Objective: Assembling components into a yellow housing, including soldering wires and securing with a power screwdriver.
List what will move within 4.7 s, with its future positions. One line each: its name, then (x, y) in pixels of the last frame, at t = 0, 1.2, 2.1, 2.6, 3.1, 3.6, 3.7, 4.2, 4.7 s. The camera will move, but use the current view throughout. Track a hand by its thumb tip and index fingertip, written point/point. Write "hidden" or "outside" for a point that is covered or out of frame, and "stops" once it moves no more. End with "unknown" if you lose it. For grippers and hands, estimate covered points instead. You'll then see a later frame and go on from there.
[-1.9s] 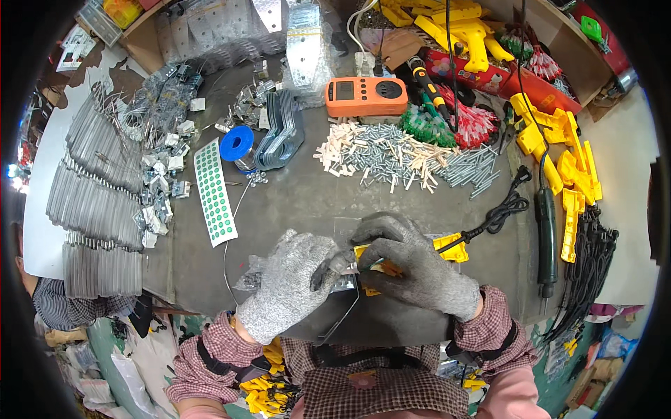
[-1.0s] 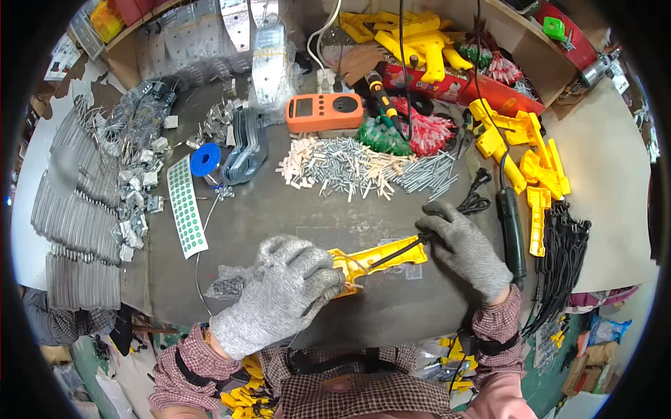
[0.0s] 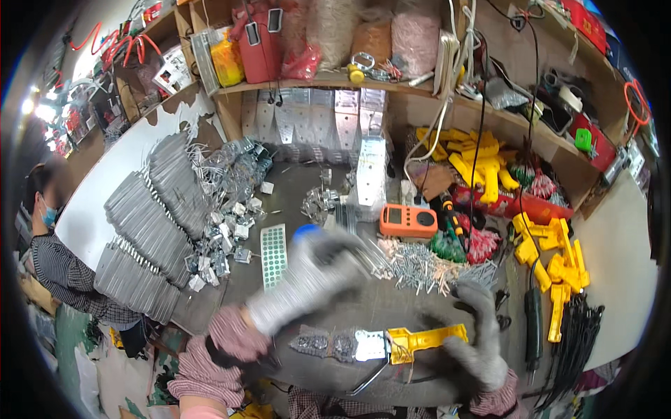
yellow housing with bubble-wrapped metal plate: (398, 345) (398, 345) (388, 349) (388, 351) (385, 349) (386, 348) (386, 346) (399, 344) (404, 339)
left hand: (357, 259)/(358, 250) (365, 416)/outside (350, 378)/(358, 329) (349, 376)/(360, 332) (351, 373)/(361, 328) (352, 374)/(363, 327) (353, 377)/(369, 326) (368, 389)/(394, 355) (374, 388)/(394, 352)
right hand: (441, 343)/(456, 303) (461, 407)/(449, 398) (441, 364)/(428, 357) (442, 368)/(429, 355) (443, 366)/(430, 354) (428, 366)/(419, 351) (423, 365)/(413, 351) (415, 361)/(412, 346) (400, 370)/(400, 359)

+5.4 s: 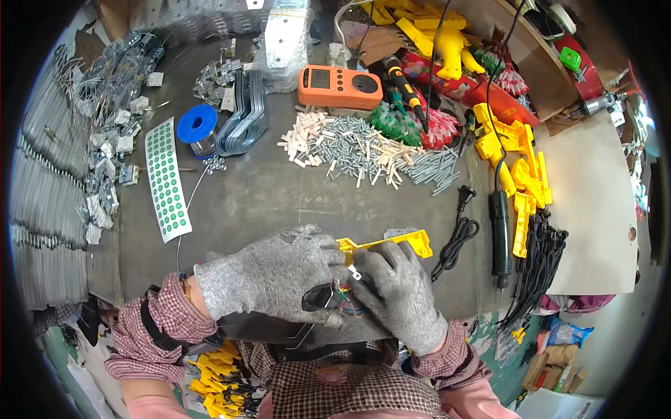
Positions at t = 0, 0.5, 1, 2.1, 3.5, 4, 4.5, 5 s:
yellow housing with bubble-wrapped metal plate: (347, 252) (347, 253) (346, 261) (341, 268) stops
black and orange soldering iron: (406, 89) (406, 89) (406, 89) (406, 89) (411, 187) (412, 187) (411, 189) (432, 235)
small metal thermostat switch: (355, 273) (369, 280) (361, 272) stops
strand of solder wire: (178, 248) (178, 248) (178, 248) (181, 268) (324, 249) (326, 249) hidden hidden
left hand: (339, 322)/(343, 280) (343, 322)/(342, 278) (339, 324)/(338, 258) (222, 334)/(220, 314) (306, 266)/(308, 236) (310, 264)/(313, 232) (295, 285)/(294, 244) (329, 318)/(343, 291)
right hand: (358, 285)/(362, 260) (386, 287)/(356, 262) (377, 281)/(354, 263) (415, 237)/(410, 205) (443, 153)/(422, 163) (443, 154)/(425, 165) (444, 155)/(424, 163) (462, 190)/(445, 201)

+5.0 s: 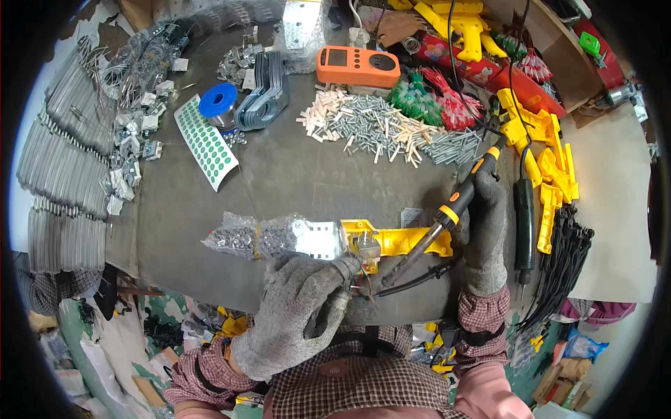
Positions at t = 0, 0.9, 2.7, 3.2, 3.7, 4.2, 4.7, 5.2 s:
black and orange soldering iron: (449, 215) (434, 208) (485, 240) (452, 259) stops
left hand: (334, 295)/(349, 263) (338, 284)/(350, 246) (315, 293)/(332, 255) (345, 292)/(370, 265) (351, 292)/(375, 264) (353, 290)/(377, 260) (352, 295)/(378, 258) (335, 255)/(325, 227)
right hand: (481, 169)/(464, 181) (465, 170)/(445, 185) (523, 218)/(509, 208) (494, 255)/(477, 244) (497, 254)/(480, 241) unknown

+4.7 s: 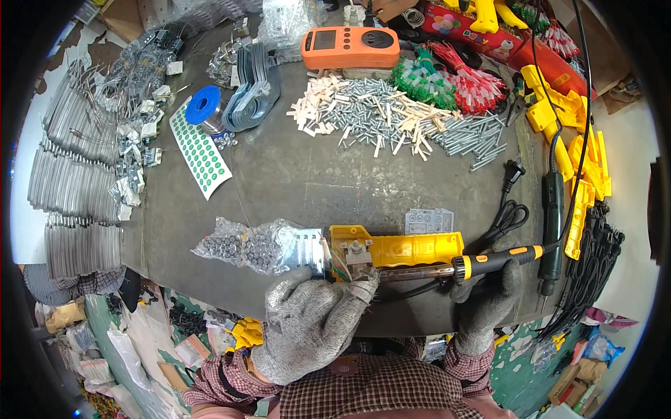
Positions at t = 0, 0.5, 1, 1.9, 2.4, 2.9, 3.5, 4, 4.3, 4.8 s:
black and orange soldering iron: (464, 267) (465, 265) (460, 265) (459, 269) (459, 275) (460, 277) (475, 281) stops
left hand: (345, 307)/(370, 273) (325, 266)/(314, 235) (339, 286)/(351, 257) (343, 300)/(358, 274) (341, 299)/(359, 271) (336, 301)/(358, 268) (339, 297)/(363, 260) stops
right hand: (515, 263)/(492, 252) (513, 261)/(493, 246) (511, 258)/(491, 243) (511, 266)/(492, 248) (514, 271)/(498, 255) (511, 277)/(489, 258) (520, 277)/(505, 253) (530, 272)/(515, 251) (527, 274)/(512, 250) (523, 277)/(509, 252)

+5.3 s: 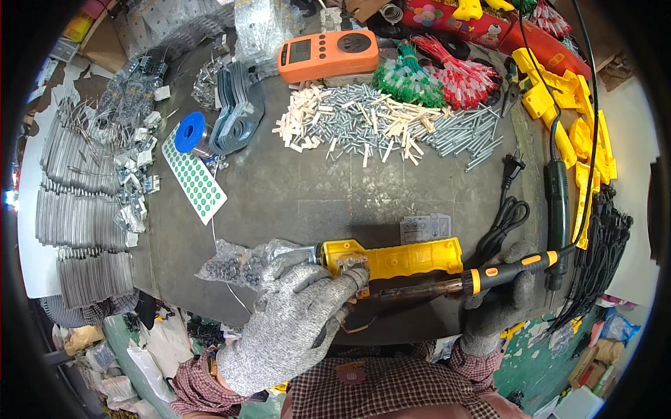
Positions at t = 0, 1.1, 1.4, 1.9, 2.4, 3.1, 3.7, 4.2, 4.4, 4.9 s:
black and orange soldering iron: (473, 281) (478, 278) (471, 272) (468, 274) (472, 272) (457, 266) (453, 277) (465, 285) stops
left hand: (338, 312)/(361, 273) (342, 318)/(360, 279) (344, 317)/(360, 279) (341, 316)/(360, 282) (326, 339)/(336, 314) (331, 330)/(335, 323) (336, 334)/(359, 318) (337, 339)/(349, 327) (339, 337)/(350, 325) (341, 333)/(356, 321)
right hand: (520, 276)/(509, 247) (531, 269)/(512, 249) (526, 264)/(506, 245) (522, 269)/(503, 250) (523, 266)/(504, 250) (512, 264)/(498, 247) (503, 269)/(480, 262) (518, 283)/(505, 263) (522, 282)/(508, 262) (522, 279)/(503, 259)

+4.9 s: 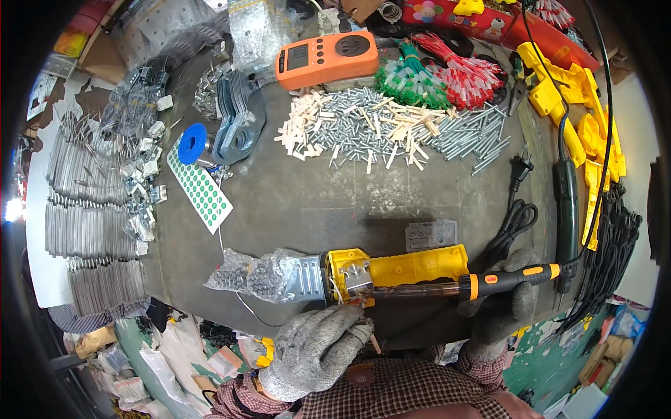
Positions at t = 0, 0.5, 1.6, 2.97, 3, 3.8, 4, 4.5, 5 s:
black and orange soldering iron: (471, 287) (468, 290) (480, 273) (480, 273) (480, 273) (474, 276) (474, 273) (467, 267) (463, 271)
strand of solder wire: (221, 241) (221, 241) (348, 305) (205, 254) stops
left hand: (347, 338)/(361, 327) (282, 342)/(291, 326) (340, 328)/(339, 312) (262, 316)/(272, 287) (254, 319)/(265, 288) (364, 338)/(378, 323) (361, 337)/(373, 326) (355, 340)/(366, 325) (353, 342)/(359, 320)
right hand: (527, 285)/(510, 263) (524, 288)/(513, 260) (532, 269)/(520, 243) (531, 269)/(516, 243) (531, 270)/(516, 244) (530, 266)/(514, 246) (530, 256)/(509, 248) (519, 251)/(501, 238) (519, 257)/(499, 242)

